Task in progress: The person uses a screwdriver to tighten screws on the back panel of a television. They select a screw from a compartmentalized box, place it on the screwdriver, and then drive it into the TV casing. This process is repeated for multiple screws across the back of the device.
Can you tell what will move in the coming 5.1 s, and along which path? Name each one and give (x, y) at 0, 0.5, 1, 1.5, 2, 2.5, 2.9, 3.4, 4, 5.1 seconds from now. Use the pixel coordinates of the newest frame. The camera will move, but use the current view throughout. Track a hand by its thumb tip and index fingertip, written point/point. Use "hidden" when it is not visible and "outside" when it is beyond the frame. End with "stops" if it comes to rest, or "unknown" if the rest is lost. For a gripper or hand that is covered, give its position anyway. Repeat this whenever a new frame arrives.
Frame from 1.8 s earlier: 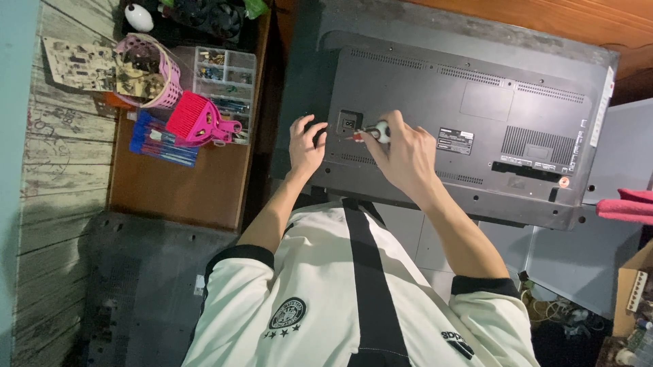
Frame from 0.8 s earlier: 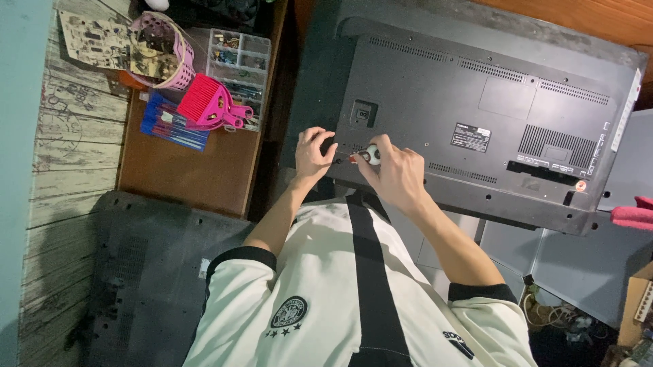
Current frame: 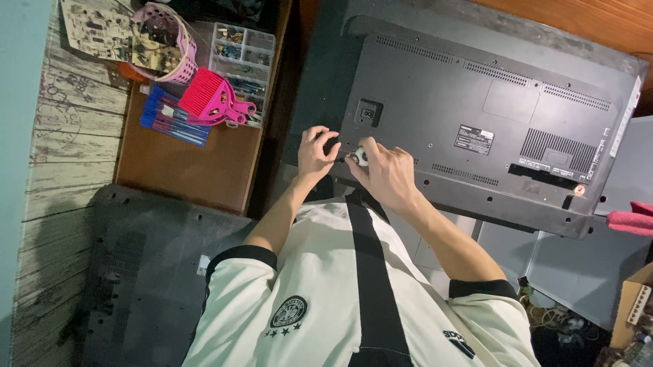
screwdriver with red and white handle: (359, 157) (354, 162) (354, 159) (357, 157) (354, 155) (392, 150) (393, 154) (398, 159) (400, 157) (361, 163)
left hand: (339, 145)/(336, 137) (339, 145)/(336, 138) (338, 149)/(336, 147) (338, 164)/(343, 158) (335, 161)/(341, 154) (344, 163)/(346, 151) (347, 162)/(346, 157) (350, 162)/(349, 158) (349, 163)/(348, 159) (342, 163)/(340, 160)
right hand: (353, 162)/(361, 150) (349, 167)/(355, 155) (350, 163)/(355, 152) (348, 159)/(364, 153) (349, 161)/(356, 148) (400, 140)/(414, 140) (399, 144)/(413, 146) (403, 149)/(418, 150) (406, 147)/(419, 146) (360, 174)/(365, 157)

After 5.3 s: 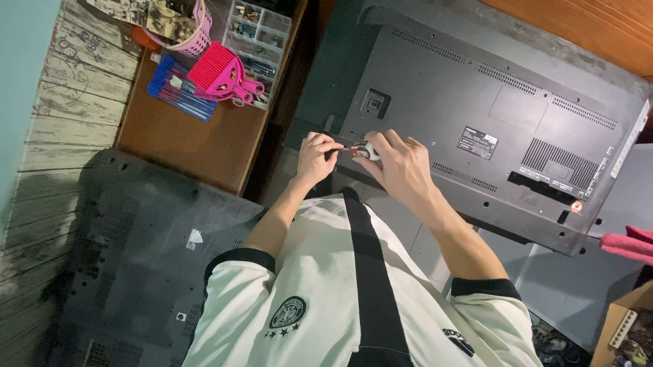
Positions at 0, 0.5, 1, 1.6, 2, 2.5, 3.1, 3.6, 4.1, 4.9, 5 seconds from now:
screwdriver with red and white handle: (363, 150) (360, 149) (359, 150) (355, 148) (355, 146) (353, 152) (346, 150) (352, 154) stops
left hand: (337, 151)/(342, 149) (327, 152)/(338, 149) (333, 152)/(343, 149) (332, 150)/(340, 145) (336, 150)/(340, 142) (346, 149)/(349, 144) (341, 148)/(342, 147) (347, 150)/(347, 146) (353, 153)/(355, 141) (357, 152)/(353, 149) (353, 165)/(354, 148)
right hand: (359, 156)/(367, 140) (354, 155)/(362, 139) (354, 156)/(361, 142) (355, 156)/(355, 141) (350, 153)/(358, 138) (356, 161)/(363, 153) (356, 158)/(360, 153) (358, 161)/(364, 154) (355, 160)/(366, 148) (352, 162)/(361, 147) (350, 160)/(361, 143)

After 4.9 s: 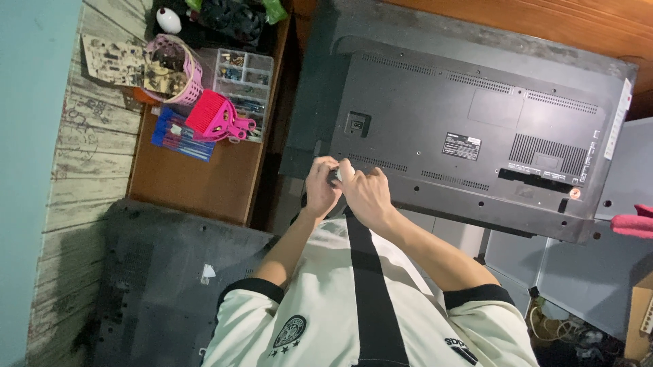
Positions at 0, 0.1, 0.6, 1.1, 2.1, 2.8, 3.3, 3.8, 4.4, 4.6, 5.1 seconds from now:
left hand: (343, 173)/(339, 170) (338, 186)/(339, 169) (344, 182)/(343, 170) (341, 180)/(341, 168) (340, 176)/(339, 166) (346, 172)/(349, 165) (353, 177)/(342, 174) (351, 175)/(340, 179) (359, 180)/(346, 176) (361, 183)/(349, 173) (360, 188)/(350, 181)
right hand: (339, 183)/(345, 168) (336, 181)/(344, 164) (339, 184)/(339, 168) (341, 185)/(343, 177) (344, 181)/(338, 169) (338, 177)/(350, 169) (339, 188)/(335, 174) (337, 189)/(331, 176) (342, 190)/(337, 181) (345, 188)/(348, 184) (343, 185)/(347, 176)

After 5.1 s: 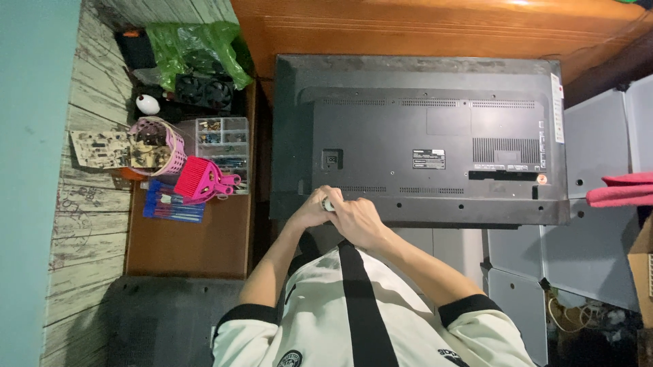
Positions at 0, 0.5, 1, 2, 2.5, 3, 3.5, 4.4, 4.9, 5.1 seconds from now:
left hand: (346, 214)/(336, 209) (343, 206)/(336, 207) (344, 202)/(338, 202) (343, 201)/(333, 206) (346, 202)/(337, 199) (346, 198)/(333, 205) (349, 203)/(340, 197) (346, 201)/(338, 197) (335, 195)/(333, 197) (342, 205)/(333, 205)

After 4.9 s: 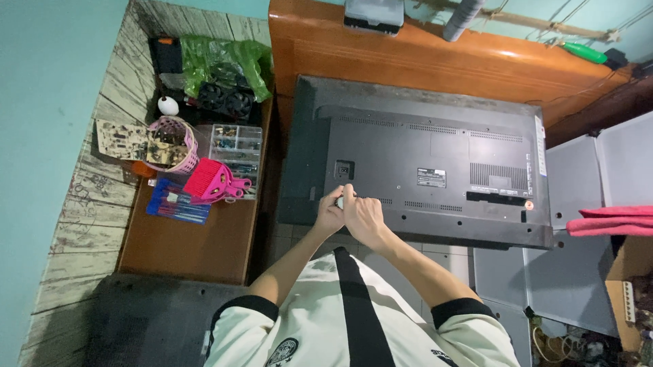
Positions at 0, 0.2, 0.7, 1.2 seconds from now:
left hand: (351, 201)/(348, 203) (356, 211)/(348, 211) stops

